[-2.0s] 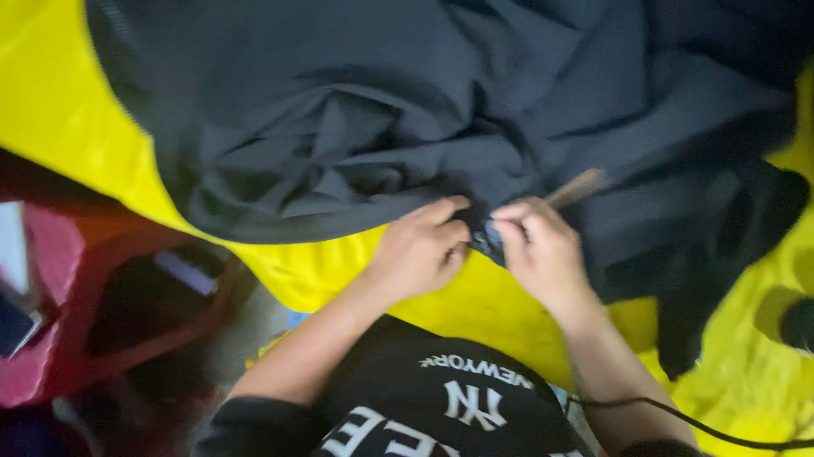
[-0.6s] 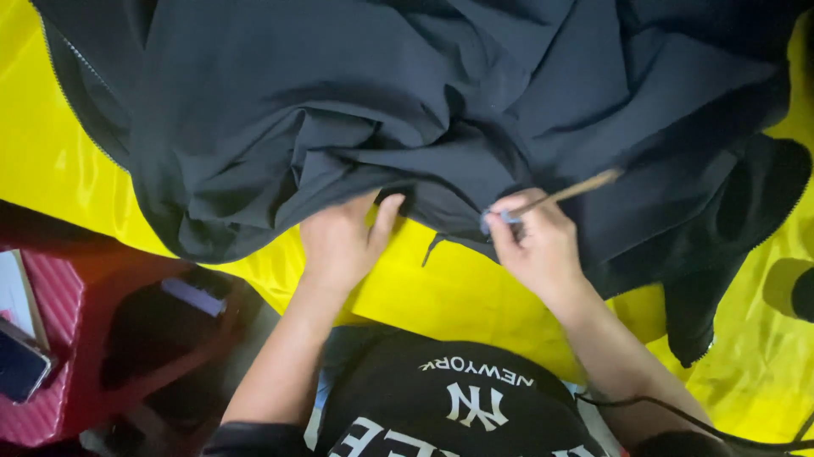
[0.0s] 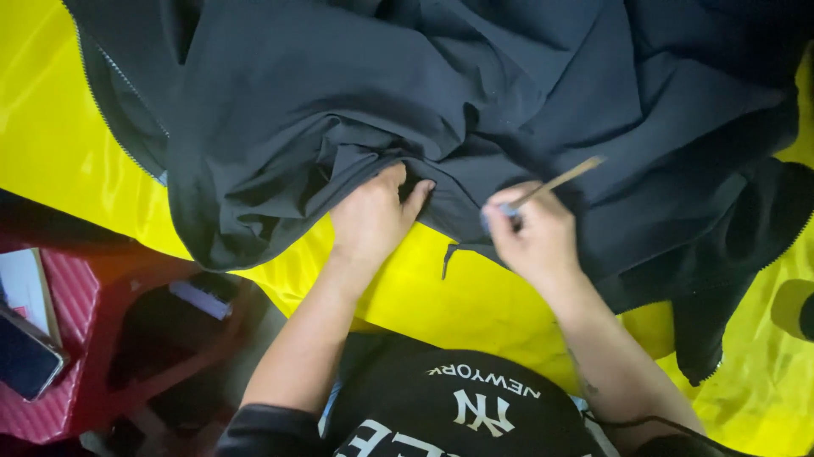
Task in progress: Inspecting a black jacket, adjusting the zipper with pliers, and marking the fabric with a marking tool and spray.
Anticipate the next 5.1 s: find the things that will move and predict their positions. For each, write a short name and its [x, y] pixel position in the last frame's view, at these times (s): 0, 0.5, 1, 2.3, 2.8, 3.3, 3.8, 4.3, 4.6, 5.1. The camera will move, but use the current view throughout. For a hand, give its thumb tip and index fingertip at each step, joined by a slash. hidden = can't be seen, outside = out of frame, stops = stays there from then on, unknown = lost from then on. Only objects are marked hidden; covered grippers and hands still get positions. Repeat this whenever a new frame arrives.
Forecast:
black zip jacket: [452, 133] [456, 127] [456, 127] [456, 127] [456, 127] [436, 112] [458, 116] [451, 129] [435, 142] [466, 135]
wooden stick with blue cloth tip: [544, 189] [586, 185] [592, 177] [594, 197] [550, 205] [575, 195] [582, 190] [616, 270] [617, 273] [622, 367]
black smartphone: [25, 355] [25, 355] [8, 349] outside outside stops
left hand: [434, 184]/[408, 166] [278, 303]/[277, 271] outside [11, 306]/outside [321, 296]/[324, 290] [483, 234]/[478, 198] [466, 227]/[461, 196] [438, 188]/[441, 176] [340, 227]/[353, 212] [390, 120]/[387, 113]
right hand: [490, 206]/[490, 206] [495, 195]/[505, 191] [488, 189]/[493, 182] [507, 208]/[510, 207] [483, 220]/[486, 213] [505, 207]/[506, 204] [478, 218]/[490, 204] [514, 248]/[523, 243] [511, 257]/[519, 248] [517, 316]/[525, 307]

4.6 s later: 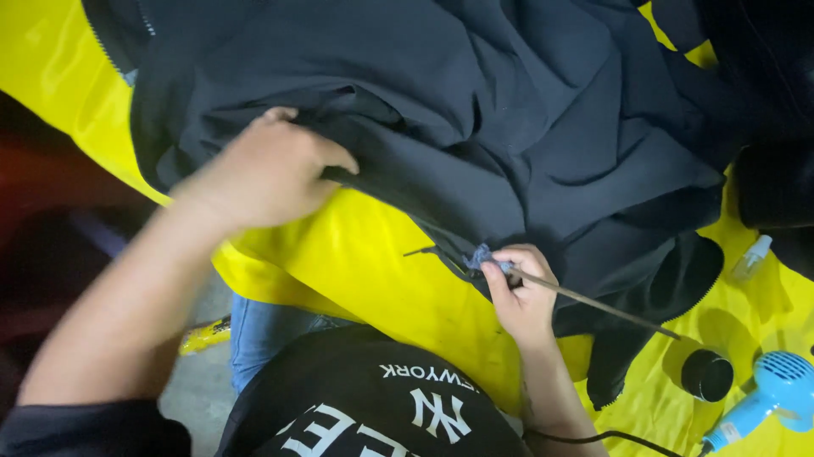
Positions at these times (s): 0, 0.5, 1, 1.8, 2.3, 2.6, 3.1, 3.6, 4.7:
black zip jacket: [445, 133] [476, 135] [456, 144] [455, 139] [455, 139] [455, 139] [455, 139] [445, 145] [444, 154]
wooden stick with blue cloth tip: [572, 294] [561, 380] [583, 269] [488, 169] [534, 213] [496, 182] [544, 197] [528, 261] [489, 259]
left hand: [336, 185]/[351, 175] [411, 98]/[408, 90] [445, 262]/[436, 186] [447, 264]/[431, 170] [449, 263]/[434, 171] [446, 265]/[432, 170] [446, 268]/[433, 173] [276, 243]/[259, 205] [423, 263]/[415, 178]
right hand: [483, 261]/[491, 255] [474, 318]/[483, 311] [478, 263]/[490, 247] [432, 189]/[447, 179] [452, 230]/[464, 219] [437, 183]/[452, 181] [445, 211]/[451, 205] [431, 270]/[439, 264] [425, 254]/[428, 243]

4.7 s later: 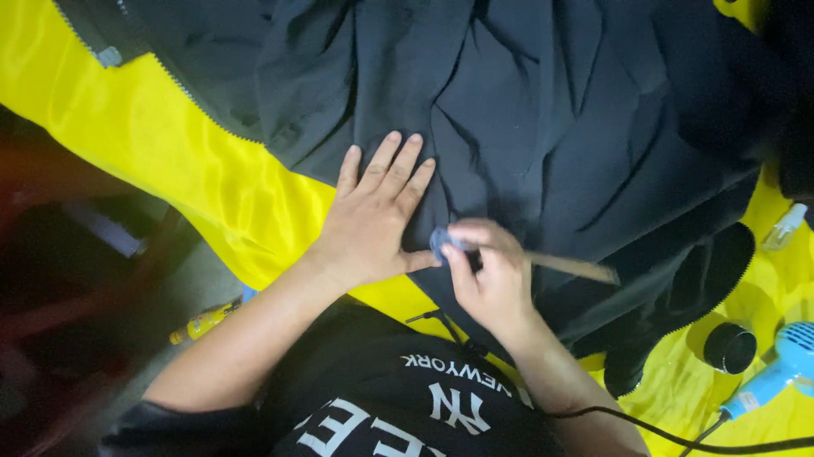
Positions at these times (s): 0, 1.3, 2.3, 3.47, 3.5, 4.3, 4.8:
black zip jacket: [464, 133] [492, 119] stops
wooden stick with blue cloth tip: [528, 258] [688, 264] stops
small clear spray bottle: [783, 228] [793, 217] [579, 311] [564, 307] [562, 307] [554, 228] [545, 272]
left hand: [445, 255]/[434, 162] [480, 167]/[473, 104] [486, 168]/[482, 109] [479, 174]/[474, 112] [480, 174]/[474, 112] [455, 129]/[463, 97] [458, 131]/[465, 103]
right hand: [450, 247]/[452, 235] [771, 214]/[804, 210] [589, 300]/[553, 273] [529, 297]/[543, 276] [530, 297]/[544, 275] [517, 216]/[538, 189] [509, 264]/[522, 239]

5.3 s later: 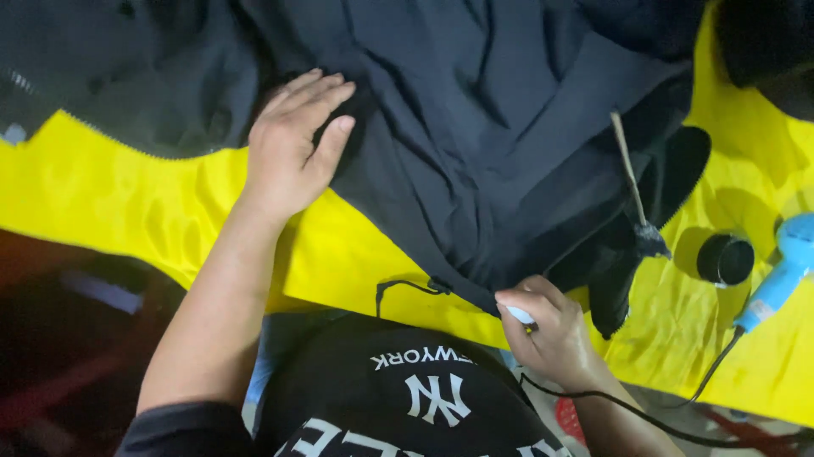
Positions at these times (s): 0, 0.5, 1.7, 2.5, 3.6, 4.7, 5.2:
black zip jacket: [407, 108] [407, 108] [407, 108] [427, 106] [411, 94] stops
wooden stick with blue cloth tip: [633, 185] [633, 185] [621, 183] [526, 263] [507, 212] [511, 174] [512, 161]
small clear spray bottle: [521, 316] [790, 173] [735, 164] stops
left hand: [349, 119]/[355, 90] [377, 128]/[370, 96] [394, 168]/[377, 125] [436, 198]/[420, 119] [403, 167]/[419, 126] stops
right hand: [498, 309]/[500, 295] [778, 164]/[802, 147] [617, 235]/[630, 221] [467, 269]/[464, 263] [428, 235]/[429, 227] [428, 208]/[428, 195] [435, 200]/[432, 192]

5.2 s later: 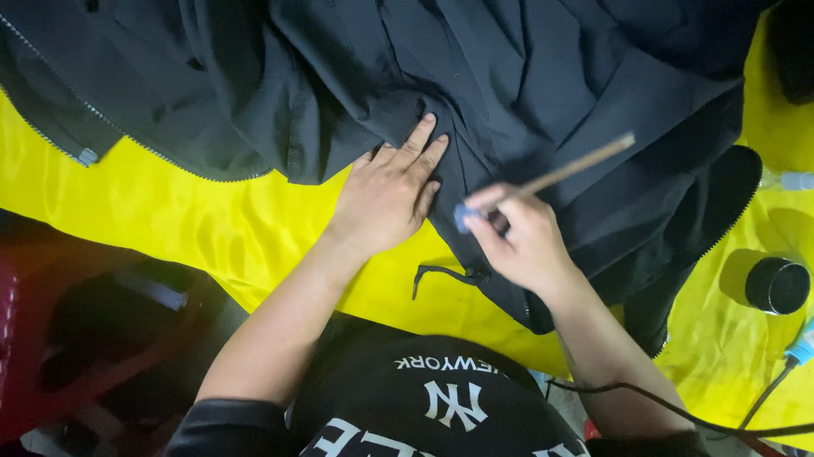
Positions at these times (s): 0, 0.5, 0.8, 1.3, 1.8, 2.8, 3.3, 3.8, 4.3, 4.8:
wooden stick with blue cloth tip: [544, 180] [546, 196] [535, 210] [549, 217] [557, 194] [565, 203] [525, 186] [498, 201] [501, 197] [544, 177]
left hand: [435, 185]/[449, 142] [434, 183]/[447, 140] [435, 185]/[447, 140] [434, 185]/[450, 141] [463, 209]/[445, 142] [420, 171]/[435, 131] [413, 173]/[436, 122] [401, 173]/[425, 106] [398, 175]/[427, 112] [424, 187]/[430, 143]
right hand: [465, 217]/[463, 209] [461, 211]/[462, 196] [473, 256]/[474, 247] [473, 247]/[473, 238] [478, 233]/[480, 221] [465, 224]/[461, 210] [440, 243]/[440, 231] [439, 244]/[439, 235] [430, 232]/[431, 221] [449, 202]/[457, 200]

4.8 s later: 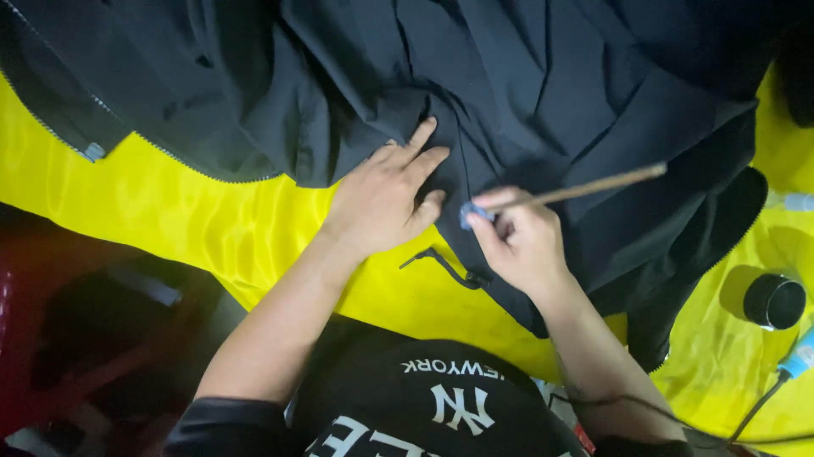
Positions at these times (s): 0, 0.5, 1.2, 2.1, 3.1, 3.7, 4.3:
wooden stick with blue cloth tip: [562, 194] [549, 184] [556, 183] [574, 161] [554, 208] [523, 217] [542, 216]
left hand: [441, 197]/[449, 153] [453, 221]/[452, 148] [451, 225]/[451, 146] [457, 238]/[451, 147] [458, 244]/[424, 169] [454, 246]/[419, 164] [463, 254]/[441, 173]
right hand: [465, 213]/[473, 211] [460, 196]/[470, 191] [456, 211]/[468, 202] [471, 178]/[477, 178] [450, 209]/[451, 198] [435, 222]/[437, 220] [448, 227]/[447, 223]

